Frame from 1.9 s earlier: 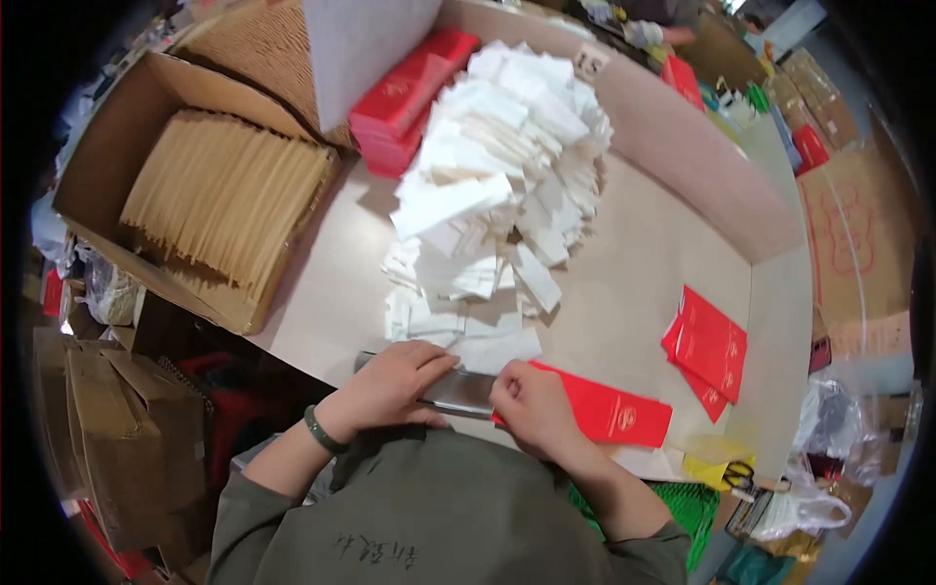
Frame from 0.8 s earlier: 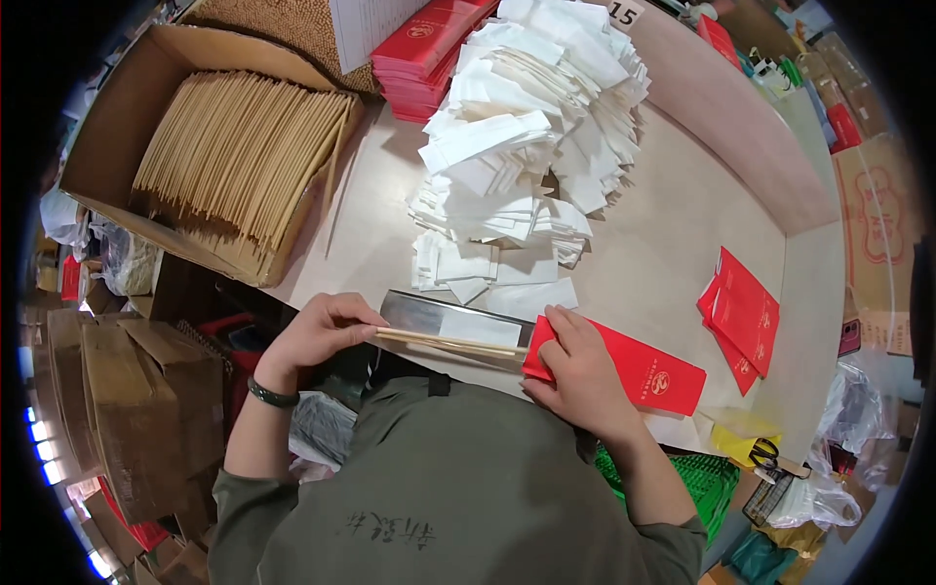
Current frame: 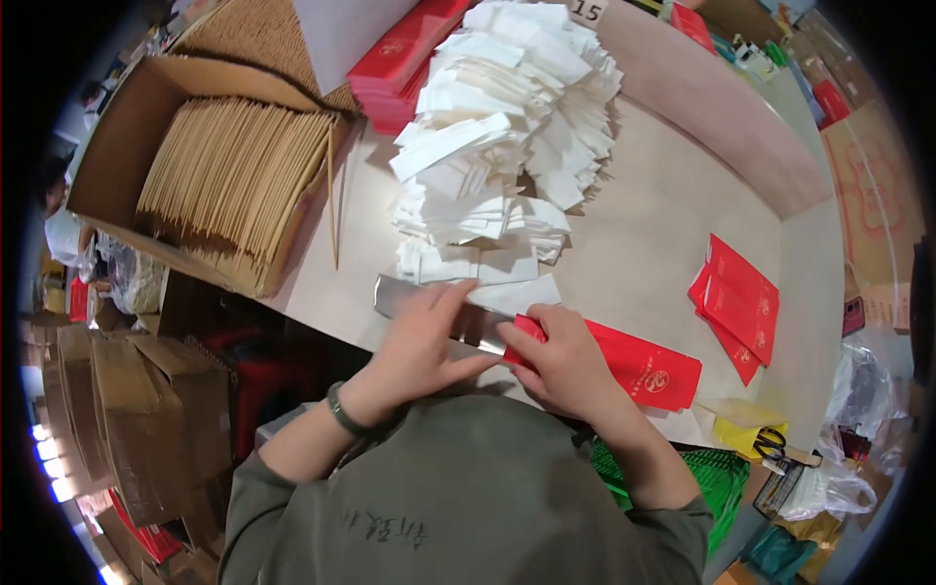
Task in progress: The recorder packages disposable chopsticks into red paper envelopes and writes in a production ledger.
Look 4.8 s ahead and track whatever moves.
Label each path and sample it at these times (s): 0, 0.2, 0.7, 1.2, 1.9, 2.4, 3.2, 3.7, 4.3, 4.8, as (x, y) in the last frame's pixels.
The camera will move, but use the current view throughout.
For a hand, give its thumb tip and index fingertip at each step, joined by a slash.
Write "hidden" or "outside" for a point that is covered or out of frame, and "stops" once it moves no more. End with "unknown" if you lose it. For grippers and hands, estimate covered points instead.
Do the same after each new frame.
metal scoop: (465, 320) (468, 317) (490, 298) (461, 333) (379, 312) (379, 312) (379, 312) (379, 312) (551, 361) (484, 331)
red paper envelope: (622, 363) (670, 316) (717, 352) (717, 352) (717, 352) (717, 352) (717, 352) (717, 352) hidden hidden
red paper envelope: hidden (595, 361) (634, 367) (616, 357) (538, 358) (538, 358) (581, 363) (593, 368) (728, 337) (728, 337)
red paper envelope: hidden hidden hidden hidden hidden hidden hidden hidden (649, 362) (630, 355)
pair of wooden chopsticks: hidden hidden hidden hidden hidden hidden (423, 333) (474, 326) hidden hidden
folded white napkin: hidden hidden hidden hidden hidden (501, 262) (441, 340) (477, 320) hidden hidden
left hand: (485, 355)/(484, 303) (443, 341)/(438, 303) (475, 341)/(452, 323) (472, 338)/(460, 315) (271, 235)/(262, 213) (248, 210)/(242, 207) (348, 328)/(357, 322) (463, 332)/(461, 309) (490, 403)/(503, 368) (445, 368)/(453, 320)
right hand: (520, 365)/(519, 341) (576, 337)/(600, 333) (542, 353)/(567, 350) (523, 342)/(532, 349) (518, 286)/(515, 267) (516, 284)/(521, 279) (504, 372)/(519, 361) (497, 364)/(506, 335) (566, 384)/(579, 340) (537, 339)/(554, 349)

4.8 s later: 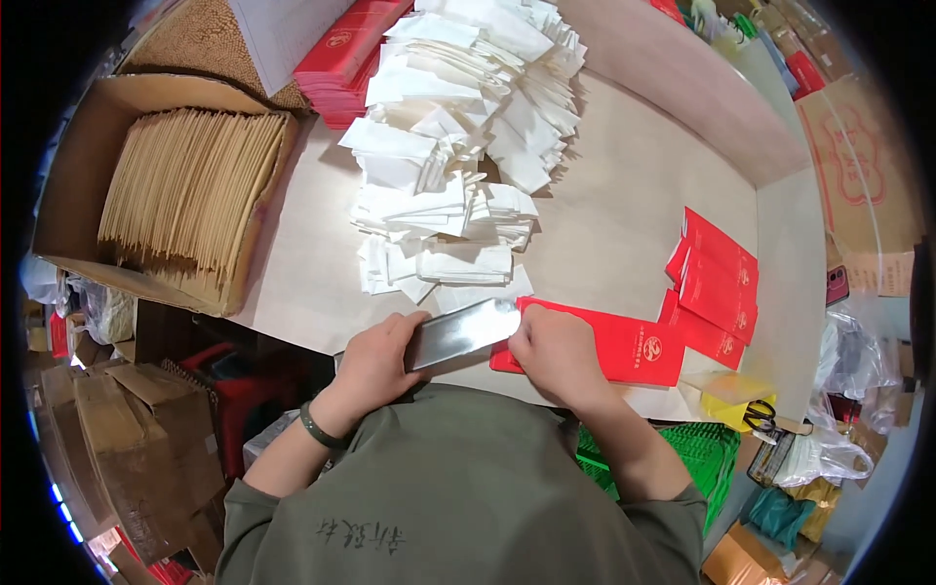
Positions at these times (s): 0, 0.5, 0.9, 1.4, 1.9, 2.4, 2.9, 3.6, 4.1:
metal scoop: (456, 333) (357, 338) (357, 338) (357, 338) (357, 338) (413, 298) (393, 329) (568, 402) (457, 312)
pile of red envelopes: (717, 275) (717, 275) (717, 275) (717, 275) (717, 275) (733, 282) (713, 189) (721, 175) (721, 175)
red paper envelope: (611, 347) (566, 354) (566, 354) (577, 351) (579, 353) (690, 299) hidden hidden hidden
red paper envelope: hidden hidden hidden hidden hidden (605, 347) (605, 347) (624, 339) (606, 341)
folded white napkin: hidden (479, 256) (426, 328) (418, 325) hidden hidden hidden hidden hidden
left hand: (422, 367)/(425, 317) (226, 225)/(216, 216) (206, 220)/(205, 223) (327, 322)/(325, 327) (457, 334)/(457, 302) (377, 336)/(361, 302) (364, 369)/(344, 341) (501, 409)/(525, 354) (429, 347)/(417, 305)
right hand: (514, 330)/(532, 338) (511, 262)/(519, 256) (458, 324)/(466, 316) (488, 366)/(500, 345) (475, 353)/(479, 323) (657, 284)/(671, 252) (707, 226)/(715, 170) (542, 341)/(551, 308) (491, 319)/(525, 327)

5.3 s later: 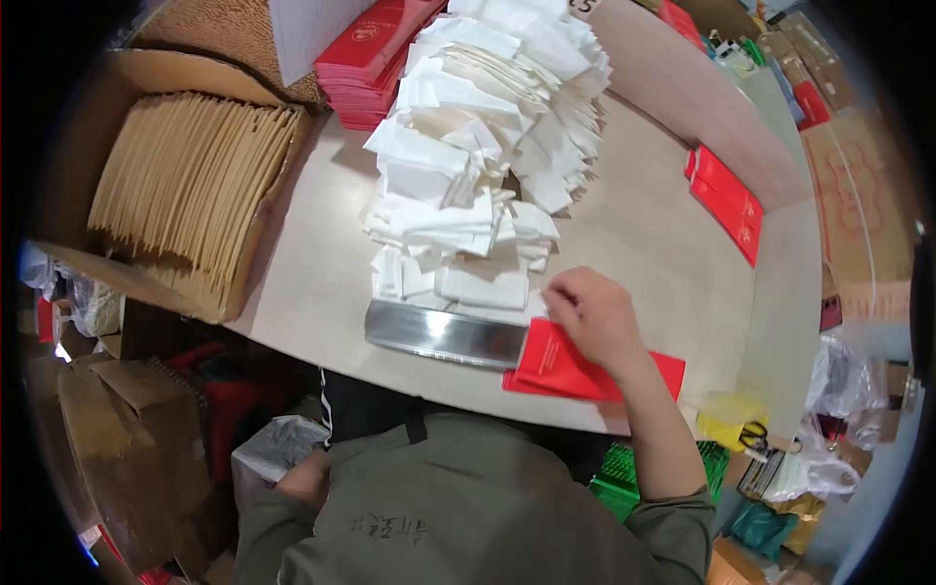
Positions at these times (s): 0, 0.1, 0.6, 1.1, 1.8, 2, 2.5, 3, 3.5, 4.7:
metal scoop: (445, 336) (445, 336) (445, 336) (445, 336) (445, 336) (445, 336) (445, 336) (470, 347) (467, 334) (468, 329)
red paper envelope: (585, 370) (585, 370) (585, 370) (585, 370) (610, 370) (604, 367) (601, 365) (605, 356) (716, 255) (716, 255)
pair of wooden chopsticks: hidden hidden hidden hidden (251, 216) (422, 348) (454, 329) hidden hidden hidden
folded white napkin: hidden hidden (506, 295) (442, 303) (458, 338) (458, 338) (476, 329) hidden hidden hidden
left hand: (335, 410)/(336, 408) (343, 408)/(344, 407) (351, 384)/(354, 386) (209, 251)/(204, 252) (224, 271)/(228, 258) (353, 351)/(361, 344) (431, 329)/(418, 311) (460, 360)/(467, 313) (455, 401)/(446, 362) (205, 226)/(196, 222)
right hand: (549, 298)/(558, 295) (522, 303)/(528, 293) (532, 318)/(534, 304) (486, 318)/(480, 305) (516, 377)/(526, 358) (512, 382)/(529, 361) (506, 378)/(525, 352) (507, 384)/(514, 347) (580, 344)/(599, 314) (520, 283)/(531, 275)

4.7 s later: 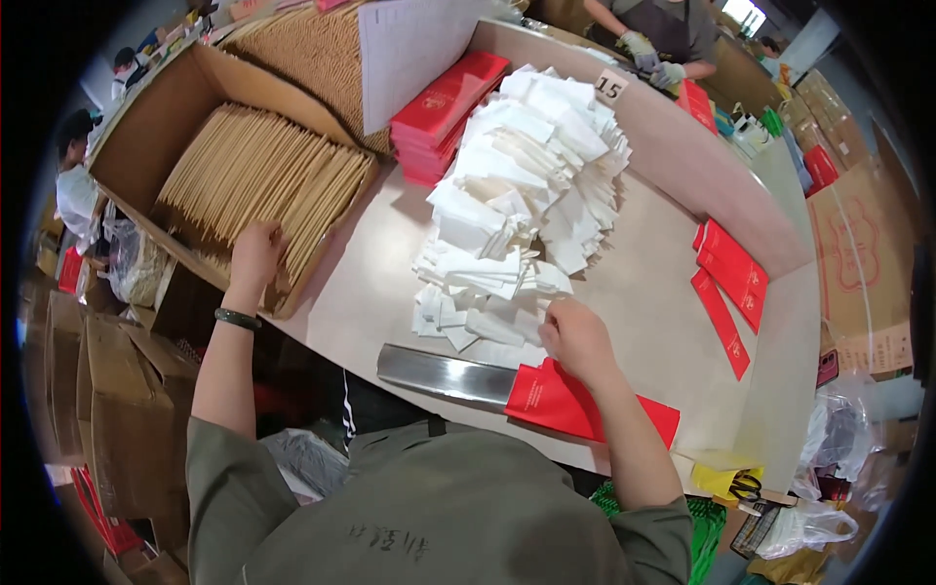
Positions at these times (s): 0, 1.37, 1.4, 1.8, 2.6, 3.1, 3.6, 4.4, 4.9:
metal scoop: (446, 376) (446, 376) (446, 376) (446, 376) (446, 376) (446, 376) (446, 376) (487, 316) (470, 359)
red paper envelope: (585, 408) (637, 411) (638, 412) (618, 408) (605, 396) (601, 396) (605, 407) (606, 404) (598, 393)
pair of wooden chopsticks: hidden (499, 373) (499, 373) (524, 339) (525, 315) (456, 364) hidden hidden hidden
folded white napkin: (519, 319) (502, 370) (502, 370) (502, 370) (502, 370) (502, 370) hidden hidden hidden
left hand: (282, 231)/(274, 227) (440, 357)/(436, 353) (439, 356)/(435, 353) (451, 340)/(449, 343) (458, 339)/(458, 345) (403, 351)/(396, 349) (496, 390)/(499, 360) (501, 381)/(494, 309) (447, 361)/(474, 332)
right hand: (541, 330)/(552, 325) (549, 415)/(578, 397) (555, 418)/(584, 400) (526, 402)/(553, 392) (526, 387)/(538, 390) (515, 406)/(539, 394) (509, 401)/(518, 374) (530, 378)/(537, 340) (513, 393)/(521, 382)

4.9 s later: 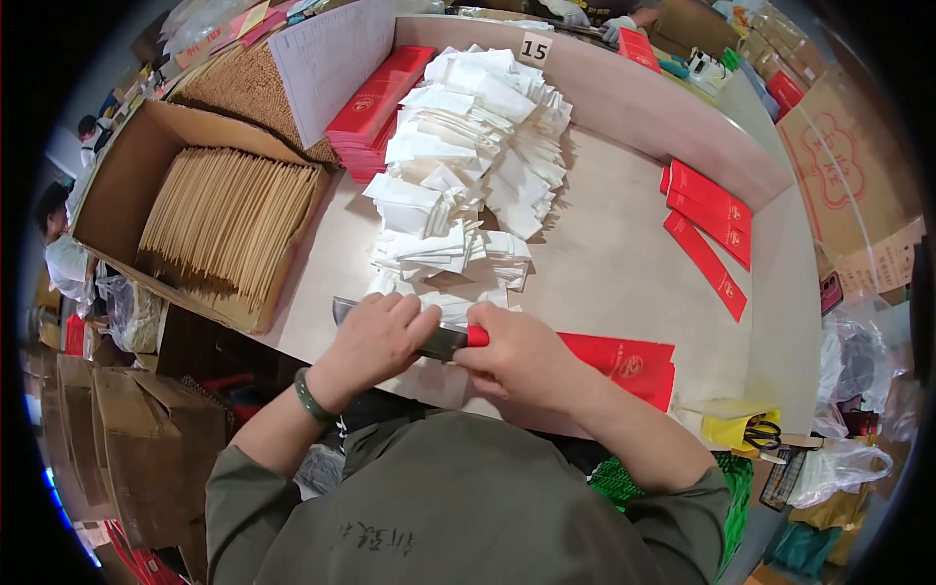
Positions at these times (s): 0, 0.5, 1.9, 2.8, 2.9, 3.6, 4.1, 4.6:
metal scoop: (437, 342) (540, 388) (425, 364) (425, 364) (425, 364) (433, 361) (540, 416) (448, 351)
red paper envelope: (570, 355) (656, 265) stops
red paper envelope: (622, 371) (613, 372) (554, 378) (590, 378) (584, 378) (580, 376) (706, 298) (706, 298)
pair of wooden chopsticks: hidden hidden hidden (426, 360) (459, 366) hidden hidden hidden
folded white napkin: hidden hidden (465, 300) (451, 363) (460, 359) hidden hidden hidden
left hand: (413, 347)/(430, 313) (488, 432)/(490, 402) (253, 260)/(247, 258) (385, 362)/(386, 355) (430, 364)/(429, 354) (423, 368)/(422, 322) (486, 435)/(498, 407) (431, 394)/(429, 341)
right hand: (479, 368)/(485, 355) (538, 388)/(543, 360) (491, 317)/(498, 306) (492, 399)/(502, 373) (485, 395)/(494, 367) (484, 380)/(477, 364) (512, 393)/(521, 354) (503, 358)/(523, 364)

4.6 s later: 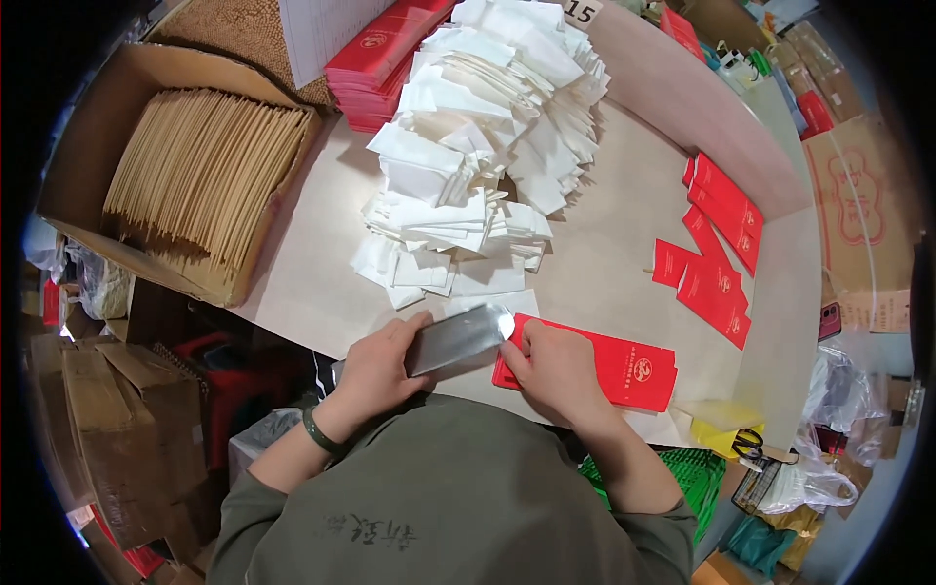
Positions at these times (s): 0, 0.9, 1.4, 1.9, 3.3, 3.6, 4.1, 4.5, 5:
metal scoop: (456, 339) (359, 335) (359, 335) (359, 335) (451, 350) (458, 312) (465, 334) (436, 353) (393, 333)
red paper envelope: (607, 369) (560, 366) (560, 366) (587, 370) (596, 367) (712, 309) stops
red paper envelope: hidden hidden hidden hidden hidden (576, 362) (607, 367) (594, 370) (552, 372)
pair of wooden chopsticks: hidden hidden (198, 137) (399, 260) hidden hidden hidden hidden hidden
folded white napkin: hidden (507, 295) (485, 288) (432, 331) hidden hidden hidden hidden hidden
left hand: (427, 377)/(428, 319) (226, 207)/(223, 193) (220, 228)/(220, 214) (359, 315)/(353, 303) (444, 363)/(442, 303) (435, 377)/(417, 349) (426, 358)/(421, 315) (434, 351)/(439, 299) (218, 210)/(216, 218)
right hand: (511, 345)/(529, 351) (544, 306)/(549, 292) (518, 303)/(521, 298) (468, 331)/(482, 313) (486, 368)/(485, 343) (586, 351)/(602, 321) (506, 351)/(530, 357) (502, 320)/(512, 321) (489, 323)/(499, 315)

